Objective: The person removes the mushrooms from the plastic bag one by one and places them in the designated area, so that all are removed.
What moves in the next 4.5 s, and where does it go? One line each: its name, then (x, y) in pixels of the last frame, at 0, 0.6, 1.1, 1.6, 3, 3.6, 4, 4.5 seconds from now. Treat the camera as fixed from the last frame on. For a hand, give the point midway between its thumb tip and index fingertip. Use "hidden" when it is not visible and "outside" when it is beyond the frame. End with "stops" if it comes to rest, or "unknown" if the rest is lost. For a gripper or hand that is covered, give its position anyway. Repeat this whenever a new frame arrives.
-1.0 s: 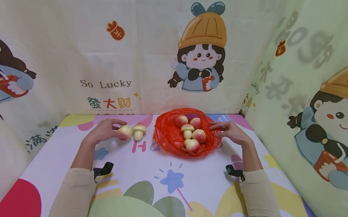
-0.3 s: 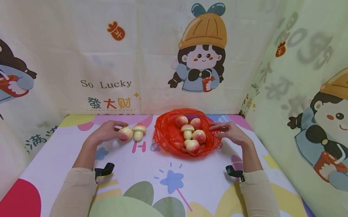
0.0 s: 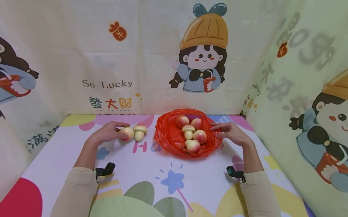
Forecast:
left hand: (128, 132) (127, 132) (128, 132) (127, 131) (125, 125) (127, 121) (131, 121) (140, 123)

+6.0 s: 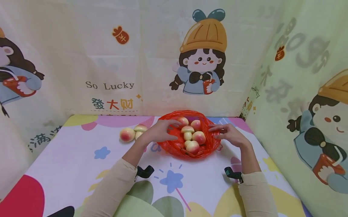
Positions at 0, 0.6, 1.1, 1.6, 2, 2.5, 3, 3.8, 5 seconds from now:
pink and yellow toy peach: (192, 147) (192, 147) (192, 147) (192, 147) (194, 147) (194, 147) (194, 148) (193, 143) (178, 140)
left hand: (180, 132) (189, 140) (192, 144) (194, 145) (194, 148) (197, 148) (197, 148) (196, 144) (180, 139)

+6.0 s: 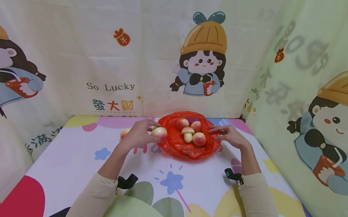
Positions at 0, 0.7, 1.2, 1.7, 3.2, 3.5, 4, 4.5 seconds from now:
pink and yellow toy peach: (159, 134) (144, 131) (136, 129) (126, 127) (111, 135) (111, 138) stops
left hand: (160, 134) (145, 131) (136, 128) (127, 125) (112, 134) (112, 136) stops

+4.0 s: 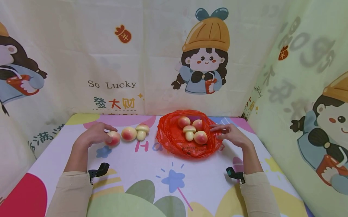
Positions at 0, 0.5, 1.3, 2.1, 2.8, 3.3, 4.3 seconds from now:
left hand: (113, 137) (115, 137) (116, 136) (116, 136) (118, 135) (118, 135) (116, 122)

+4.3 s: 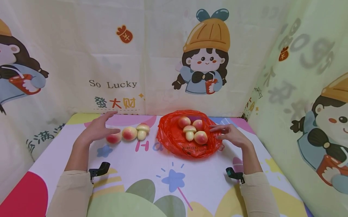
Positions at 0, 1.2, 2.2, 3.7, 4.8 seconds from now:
left hand: (117, 121) (165, 126) (187, 129) (195, 133) (194, 132)

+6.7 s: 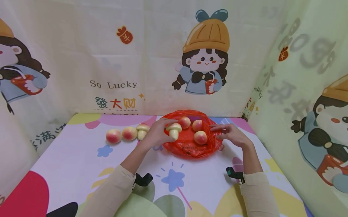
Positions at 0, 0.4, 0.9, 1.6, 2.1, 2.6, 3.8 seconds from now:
cream toy mushroom: (174, 130) (163, 130) (149, 128) (137, 131) (130, 132) (123, 132) (104, 135)
left hand: (175, 131) (164, 131) (151, 129) (137, 132) (130, 132) (124, 132) (105, 136)

